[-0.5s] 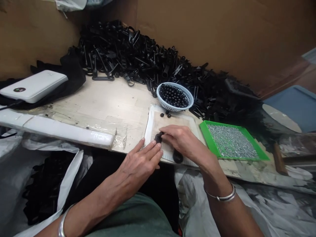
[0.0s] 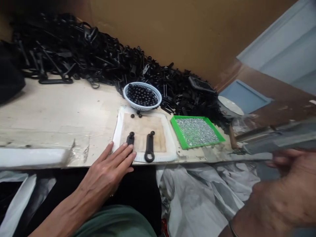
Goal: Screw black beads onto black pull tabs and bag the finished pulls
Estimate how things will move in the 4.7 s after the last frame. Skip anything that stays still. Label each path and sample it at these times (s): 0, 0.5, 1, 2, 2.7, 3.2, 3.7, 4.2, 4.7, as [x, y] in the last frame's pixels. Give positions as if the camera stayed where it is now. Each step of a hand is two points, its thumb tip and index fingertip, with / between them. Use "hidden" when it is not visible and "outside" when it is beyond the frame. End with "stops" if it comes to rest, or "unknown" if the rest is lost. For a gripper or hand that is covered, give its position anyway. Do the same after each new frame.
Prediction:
left hand: [131, 166]/[137, 154] [147, 166]/[153, 154] [144, 166]/[150, 155] [150, 163]/[155, 157] [150, 162]/[155, 156] [149, 163]/[155, 155] [150, 164]/[155, 155] [137, 164]/[144, 155] [135, 162]/[143, 155]

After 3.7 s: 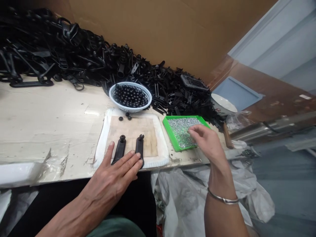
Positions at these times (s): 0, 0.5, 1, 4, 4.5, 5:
black pull tab: [139, 148] [133, 157] [133, 157] [138, 153] stops
gray electric screwdriver: [257, 149] [257, 149] [257, 149] hidden [213, 125] [208, 117]
left hand: [136, 173]/[142, 162] [121, 174]/[130, 162] [119, 172]/[129, 162] [135, 177]/[143, 168] [137, 181]/[144, 168] unknown
right hand: [189, 130]/[188, 133] [138, 134]/[135, 133] [123, 135]/[118, 137] unknown

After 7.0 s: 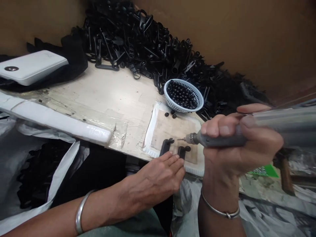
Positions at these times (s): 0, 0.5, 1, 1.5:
gray electric screwdriver: [254, 132] [242, 126] [236, 124] [239, 114]
right hand: [240, 121]/[248, 113] [219, 118]/[224, 111] [210, 114]/[214, 132] [191, 115]/[198, 122]

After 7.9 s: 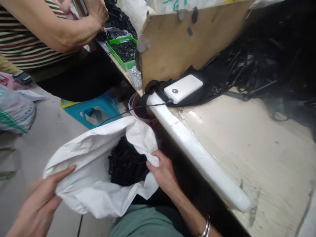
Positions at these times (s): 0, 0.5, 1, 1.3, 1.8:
white woven sack of black parts: [106, 167] [94, 173] [101, 155] [118, 149] [112, 155]
right hand: [149, 161]/[149, 157] [139, 167]/[138, 165] [148, 148]/[149, 147] [151, 151]/[156, 141] [148, 168]/[151, 149]

